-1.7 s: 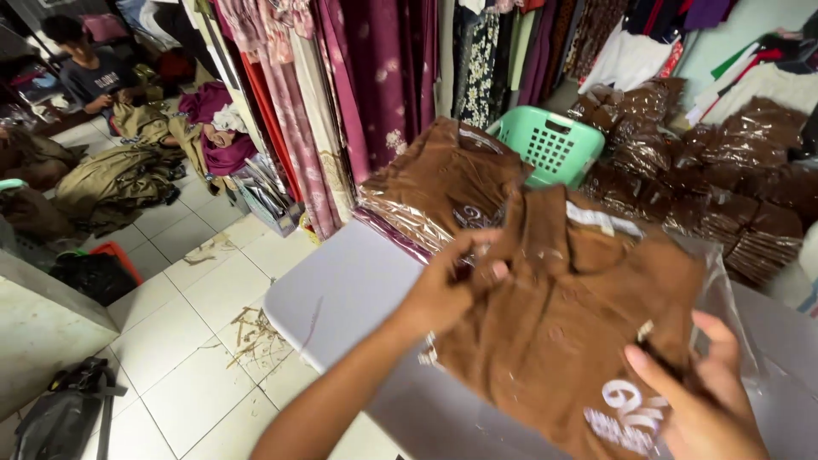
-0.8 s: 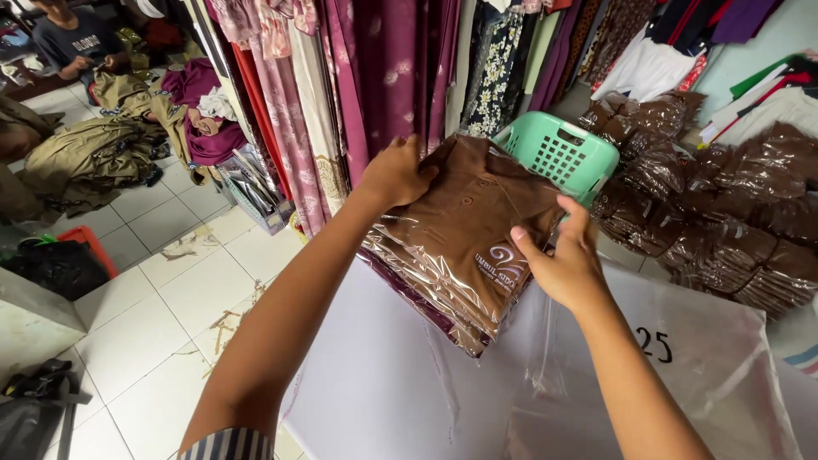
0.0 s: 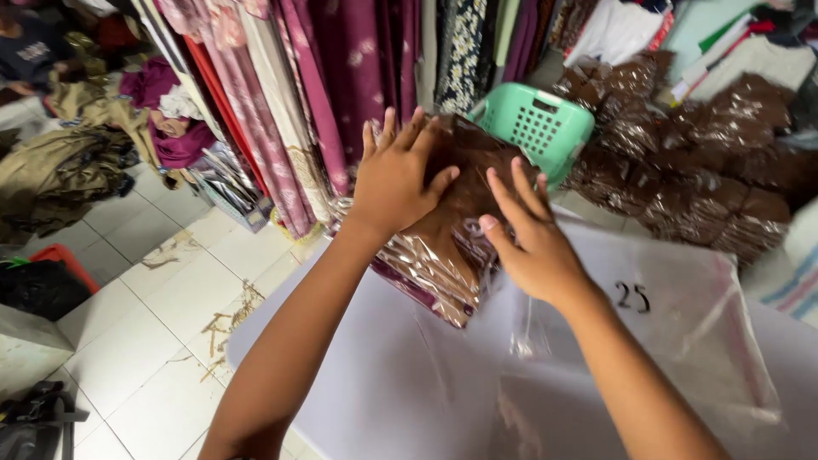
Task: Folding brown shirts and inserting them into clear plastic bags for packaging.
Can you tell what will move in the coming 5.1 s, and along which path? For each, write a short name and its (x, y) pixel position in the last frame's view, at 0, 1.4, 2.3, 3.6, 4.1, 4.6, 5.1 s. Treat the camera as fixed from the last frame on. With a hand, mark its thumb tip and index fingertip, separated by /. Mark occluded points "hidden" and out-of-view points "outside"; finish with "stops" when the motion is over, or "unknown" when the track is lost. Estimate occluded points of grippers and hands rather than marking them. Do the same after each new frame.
clear plastic bag: (562, 419) outside outside outside outside outside outside
left hand: (461, 174)/(442, 126) outside (788, 454)/outside outside/(759, 441) (715, 383)/(665, 318) (736, 337)/(695, 289) (775, 353)/(764, 328)
right hand: (488, 224)/(490, 175) outside outside outside outside outside outside

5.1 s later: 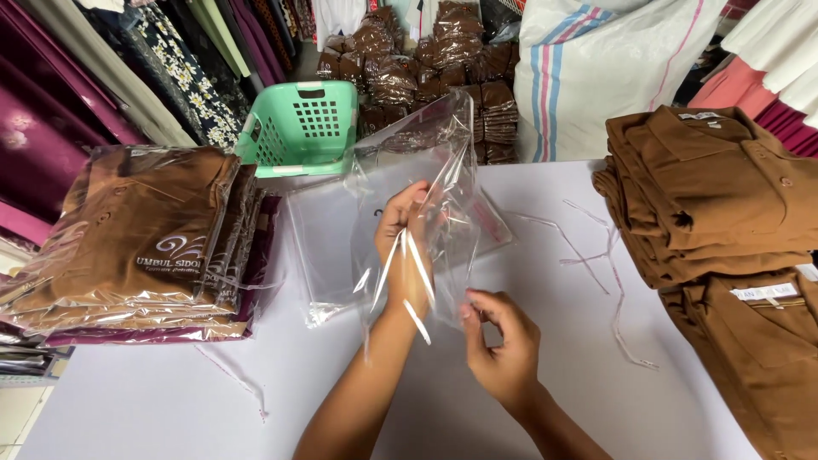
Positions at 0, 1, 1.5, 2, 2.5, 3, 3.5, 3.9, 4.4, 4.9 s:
clear plastic bag: (415, 224) (411, 241) (386, 245) (386, 251) (419, 230) (417, 234) (428, 245) (422, 259) (401, 270) (401, 270)
left hand: (421, 198)/(418, 185) (391, 169)/(391, 172) (387, 161)/(371, 142) (369, 175)/(291, 134) (428, 239)/(366, 184) (414, 252)/(398, 241) (431, 359)/(410, 328) (434, 358)/(431, 356) (605, 435)/(596, 413) outside/(716, 386)
right hand: (468, 312)/(469, 297) (449, 329)/(452, 324) (441, 347)/(434, 347) (444, 345)/(440, 345) (480, 316)/(491, 305) (484, 313)/(498, 309) (508, 284)/(518, 271) (481, 296)/(489, 278) (546, 343)/(562, 289) outside

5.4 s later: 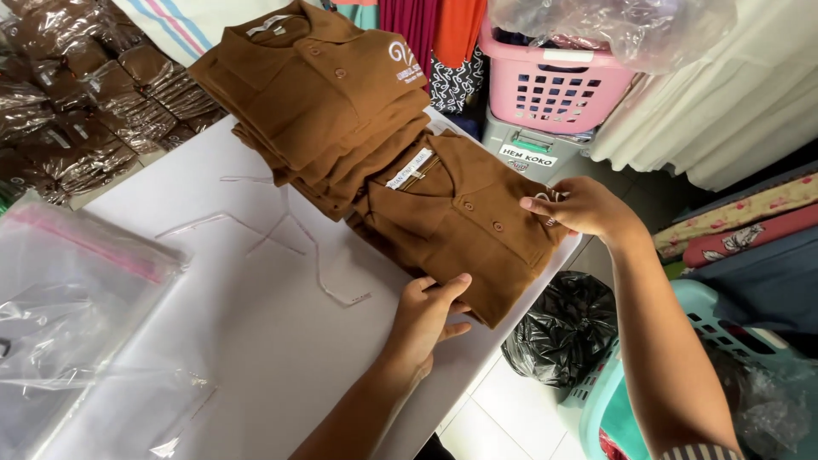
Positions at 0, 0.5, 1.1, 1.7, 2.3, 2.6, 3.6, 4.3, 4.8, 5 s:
clear plastic bag: (83, 383) (83, 383) (83, 383) (83, 383) (83, 383) (83, 383) (83, 383) (83, 383) (83, 383) (89, 361)
folded brown polo shirt: (470, 224) (472, 222) (479, 244) (362, 347) outside outside outside (119, 427) (231, 271) (251, 271)
left hand: (472, 274)/(431, 282) (457, 230)/(430, 242) (448, 249)/(423, 258) (201, 400)/(272, 351) outside outside outside outside (153, 410)/(195, 350) (162, 384)/(198, 346)
right hand: (525, 204)/(549, 206) (517, 186)/(510, 176) (484, 219)/(491, 182) (409, 263)/(384, 275) outside/(132, 394) outside/(50, 436) outside outside (163, 311)/(161, 219) (187, 299)/(189, 212)

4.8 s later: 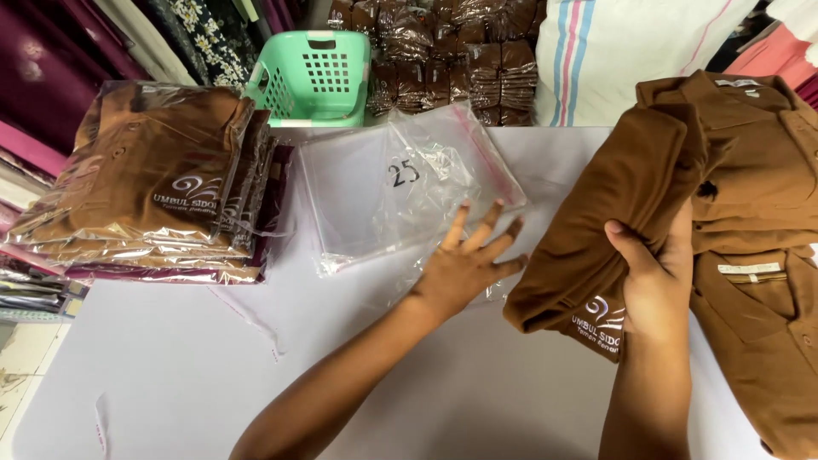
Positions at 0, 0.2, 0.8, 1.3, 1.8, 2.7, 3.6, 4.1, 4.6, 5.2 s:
clear plastic bag: (428, 211) (430, 214) (419, 169) (436, 232) (400, 188) (388, 184) (384, 185) (438, 188) (465, 190) (475, 186)
folded brown polo shirt: (613, 230) (620, 239) (618, 237) (597, 235) (571, 253) (475, 337) (473, 317) (471, 302) (473, 287) (483, 293)
left hand: (466, 272)/(522, 259) (473, 262)/(505, 257) (364, 158)/(351, 164) (362, 215)/(367, 212) (335, 171)/(325, 175) (367, 241)/(385, 204) (399, 237)/(400, 209) (431, 266)/(446, 232) (405, 254)/(424, 237) (411, 263)/(435, 246)
right hand: (613, 223)/(665, 169) (623, 227)/(670, 176) (623, 226)/(659, 180) (602, 230)/(629, 186) (575, 256)/(599, 200) (492, 350)/(466, 296) (460, 307)/(458, 247) (458, 278)/(464, 229) (463, 271)/(488, 225) (479, 283)/(479, 238)

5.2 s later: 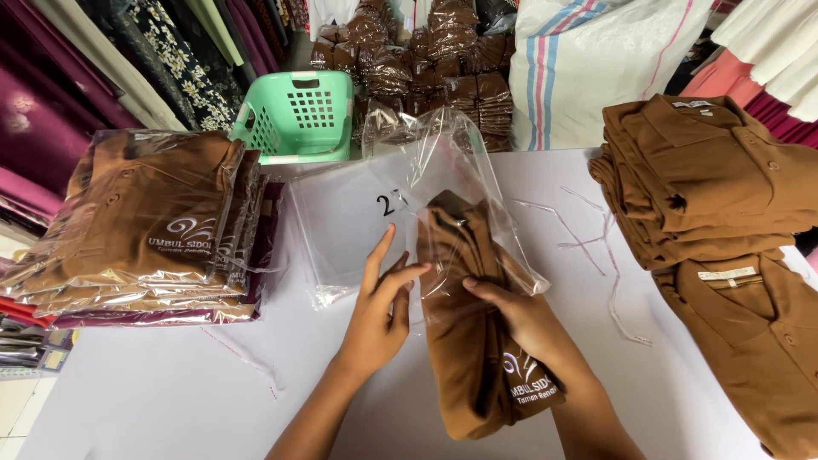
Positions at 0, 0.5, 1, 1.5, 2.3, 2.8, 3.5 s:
clear plastic bag: (460, 211) (464, 216) (459, 225) (480, 265) (471, 270) (466, 279) (463, 286)
folded brown polo shirt: (476, 313) (472, 289) (462, 296) (467, 273) (455, 263) (458, 272) (453, 284)
left hand: (404, 288)/(426, 270) (412, 310)/(438, 278) (427, 305)/(446, 280) (435, 354)/(464, 352) (411, 337)/(409, 286) (414, 367)/(434, 342) (450, 398)/(419, 330)
right hand: (471, 304)/(467, 260) (465, 268)/(480, 216) (453, 275)/(471, 216) (456, 249)/(483, 197) (453, 241)/(477, 192) (451, 249)/(462, 204) (445, 265)/(448, 216)

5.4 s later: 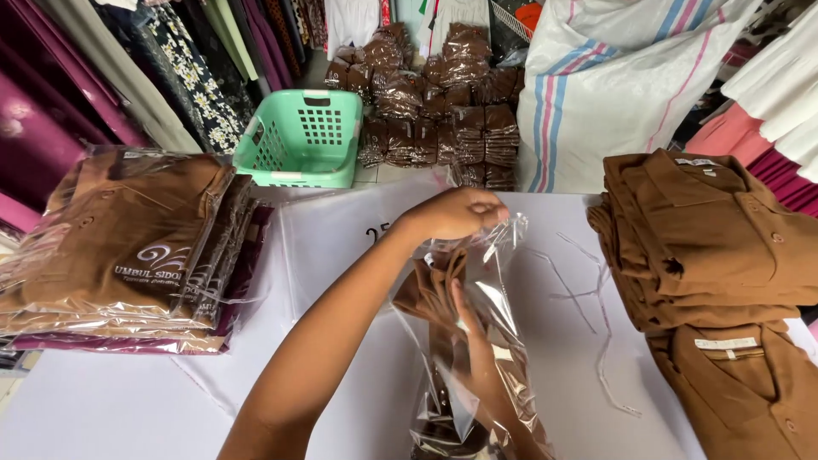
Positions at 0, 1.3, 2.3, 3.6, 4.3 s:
clear plastic bag: (470, 335) (489, 348) (474, 345) (454, 338) (454, 350)
folded brown polo shirt: (454, 345) (472, 332) (461, 344) (450, 340) (448, 346)
left hand: (502, 212)/(502, 219) (409, 435)/(422, 416) (401, 443)/(412, 409) (380, 261)/(387, 256) (388, 263)/(391, 261)
right hand: (474, 326)/(451, 288) (489, 323)/(518, 265) (473, 319)/(468, 277) (388, 314)/(396, 277) (424, 364)/(452, 310)

